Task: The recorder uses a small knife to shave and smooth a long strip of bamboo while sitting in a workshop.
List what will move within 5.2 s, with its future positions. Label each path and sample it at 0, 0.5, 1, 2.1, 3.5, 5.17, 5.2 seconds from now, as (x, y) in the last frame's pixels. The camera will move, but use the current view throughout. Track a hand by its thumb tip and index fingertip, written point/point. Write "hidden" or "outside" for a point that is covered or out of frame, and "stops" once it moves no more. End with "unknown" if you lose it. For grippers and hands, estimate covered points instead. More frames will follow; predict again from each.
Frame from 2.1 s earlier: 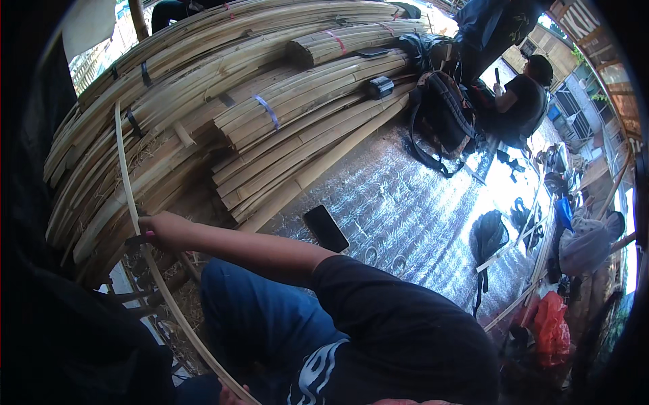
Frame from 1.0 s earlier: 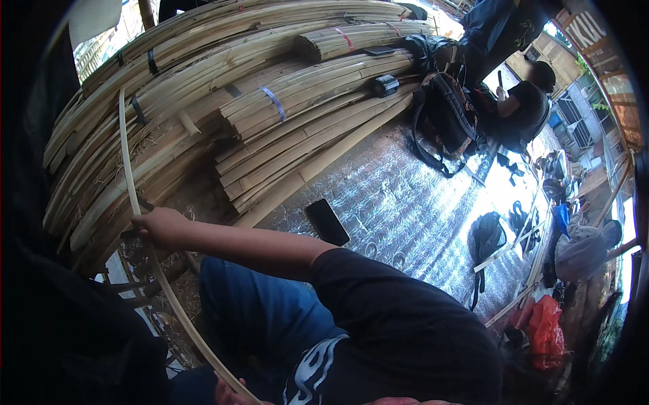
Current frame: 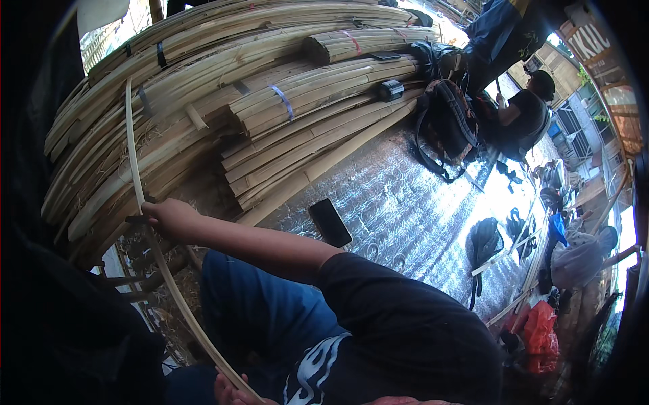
long thin bamboo strip: (156, 253) (152, 263) (158, 269) (158, 269) (156, 238) (162, 243) (163, 243)
small knife with pink handle: (143, 220) (168, 240) (334, 217) (322, 232) (242, 289) (203, 287) (199, 279)
black smartphone: (330, 223) (330, 223) (329, 223) (320, 217) (313, 221) stops
left hand: (228, 388)/(217, 379) (231, 397)/(219, 388) (244, 397)/(228, 388) (246, 396)/(226, 386) (242, 367)/(247, 355) (243, 355)/(249, 349) (243, 355)/(249, 350)
right hand: (151, 224)/(152, 217) (186, 245)/(179, 232) (327, 232)/(343, 219) (323, 237)/(333, 229) (261, 293)/(259, 281) (214, 285)/(223, 274) (214, 286)/(224, 275)

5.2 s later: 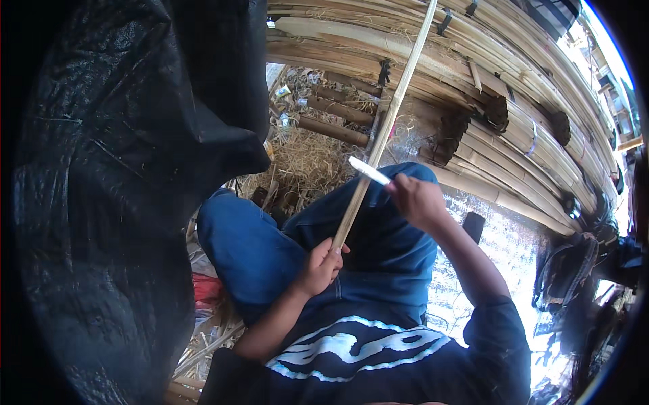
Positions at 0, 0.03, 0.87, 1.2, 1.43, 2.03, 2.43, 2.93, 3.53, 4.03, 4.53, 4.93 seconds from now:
long thin bamboo strip: (390, 116) (390, 117) (389, 118) (391, 120) (391, 120) (390, 124) (388, 124) (388, 123) (416, 129) (376, 127) (371, 130) (364, 136)
small knife with pink handle: (377, 176) (382, 169) (378, 164) (367, 180) (374, 172) (368, 172) (364, 181) (385, 147) (376, 171) (368, 193) (349, 221) (329, 249)
left hand: (338, 250)/(347, 251) (339, 250)/(346, 252) (339, 248)/(345, 254) (339, 248)/(344, 254) (340, 247)/(345, 254) (341, 249)/(345, 255) (340, 252)/(344, 257) (341, 254)/(345, 259) (345, 270)/(349, 274) (337, 253)/(346, 246) (334, 256)/(337, 255) (332, 258)/(328, 264)
right hand: (391, 185)/(403, 187) (390, 186)/(402, 188) (386, 181)/(401, 183) (381, 186)/(397, 185) (380, 184)/(395, 182) (383, 174)/(398, 174) (380, 187)/(394, 185) (385, 168)/(400, 165) (416, 155)/(423, 164) (384, 207)/(392, 208) (357, 240)/(371, 240) (344, 260)/(356, 256)

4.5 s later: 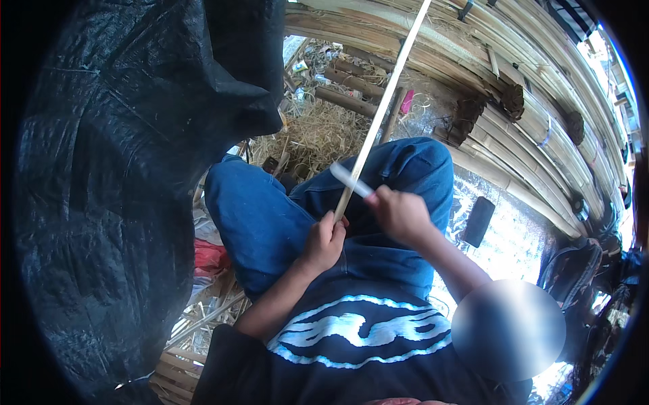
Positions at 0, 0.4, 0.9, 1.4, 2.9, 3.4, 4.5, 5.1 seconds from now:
long thin bamboo strip: (386, 98) (379, 103) (381, 104) (377, 107) (363, 62) (335, 26) (349, 38) (357, 44)
small knife with pink handle: (359, 187) (336, 214) (338, 216) (341, 204) (384, 179) (392, 176) (361, 133) (336, 99)
left hand: (341, 223)/(345, 223) (339, 225)/(334, 231) (342, 228)/(342, 229) (341, 221)/(342, 221) (294, 208)/(280, 201) (214, 157)/(206, 158) (312, 124)/(309, 136) (320, 135)/(317, 139)
right hand: (366, 207)/(380, 209) (351, 227)/(363, 225) (358, 213)/(373, 211) (354, 213)/(370, 208) (387, 196)/(395, 194) (394, 196)/(398, 195) (372, 142)/(381, 141) (344, 113)/(353, 116)

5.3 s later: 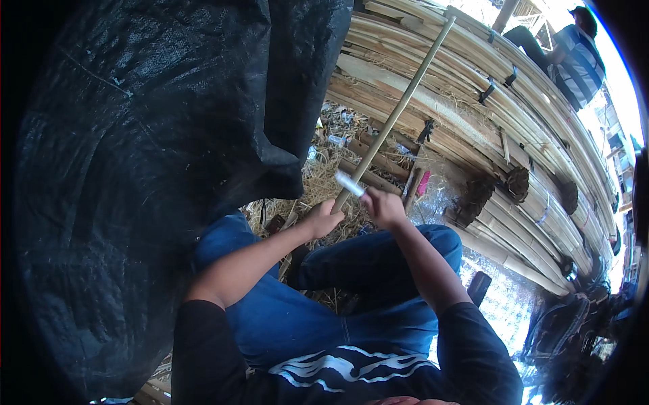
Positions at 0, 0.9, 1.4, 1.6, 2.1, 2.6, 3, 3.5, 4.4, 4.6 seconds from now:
long thin bamboo strip: (389, 124) (383, 127) (382, 126) (383, 125) (384, 116) (385, 131) (385, 142) stops
small knife with pink handle: (355, 188) (348, 200) (359, 187) (366, 182) (364, 181) (390, 167) (367, 194) (365, 210) (376, 191) (362, 212)
left hand: (341, 213)/(337, 213) (338, 217)/(333, 216) (338, 224)/(333, 224) (337, 224)/(332, 225) (339, 216)/(333, 218) (344, 206)/(336, 209) (347, 217)/(341, 220) (355, 230)/(347, 232) stops
right hand: (368, 191)/(373, 194) (354, 210)/(363, 209) (361, 201)/(369, 205) (363, 195)/(368, 197) (366, 191)/(373, 195) (384, 179)/(390, 184) (369, 206)/(375, 204) (371, 211)/(375, 213) (382, 201)/(385, 204) (375, 212)/(380, 214)

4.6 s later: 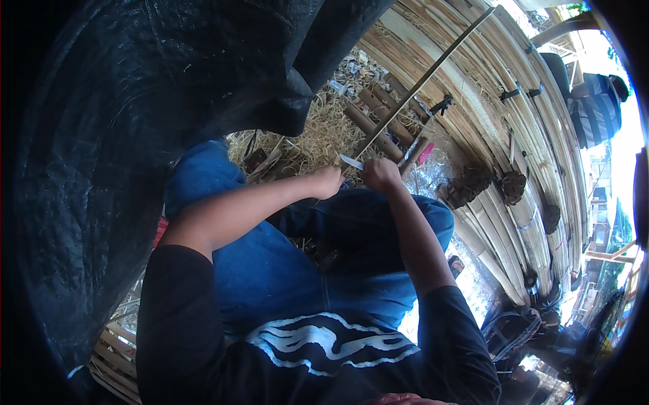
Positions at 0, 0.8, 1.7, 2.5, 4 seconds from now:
long thin bamboo strip: (406, 100) (411, 86) (413, 99) (411, 99) (420, 105)
small knife with pink handle: (356, 164) (371, 148) (407, 129) (401, 126) (405, 138)
left hand: (345, 179)/(334, 177) (352, 168)/(341, 165) (344, 198)/(332, 195) (335, 208)/(323, 206) (341, 178)/(333, 185)
right hand: (369, 167)/(373, 170) (376, 155)/(378, 159) (402, 151)/(406, 154) (399, 139)/(402, 144) (387, 149)/(386, 150)

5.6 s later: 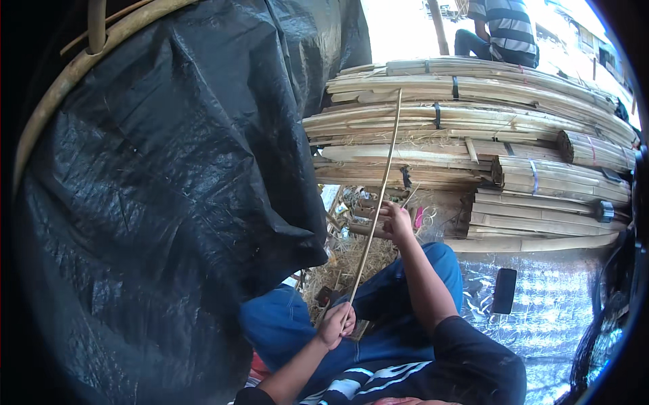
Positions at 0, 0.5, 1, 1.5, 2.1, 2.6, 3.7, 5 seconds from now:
long thin bamboo strip: (378, 207) (371, 203) (368, 212) (370, 218) (368, 222) (366, 204) (355, 194) (364, 210)
small knife with pink handle: (409, 198) (361, 291) (363, 298) (373, 284) (374, 281) (357, 279) (352, 283) (367, 272)
left hand: (345, 303)/(349, 316) (351, 296)/(357, 306) (355, 297)/(360, 305) (358, 298)/(360, 311) (355, 299)/(359, 312) (343, 294)/(346, 306) (341, 298)/(345, 312) (357, 309)/(361, 316)
right hand: (389, 202)/(380, 200) (372, 301)/(376, 299) (371, 301)/(374, 301) (375, 287)/(378, 290) (372, 291)/(376, 291) (364, 291)/(367, 291) (364, 296)/(368, 295) (374, 290)/(380, 288)

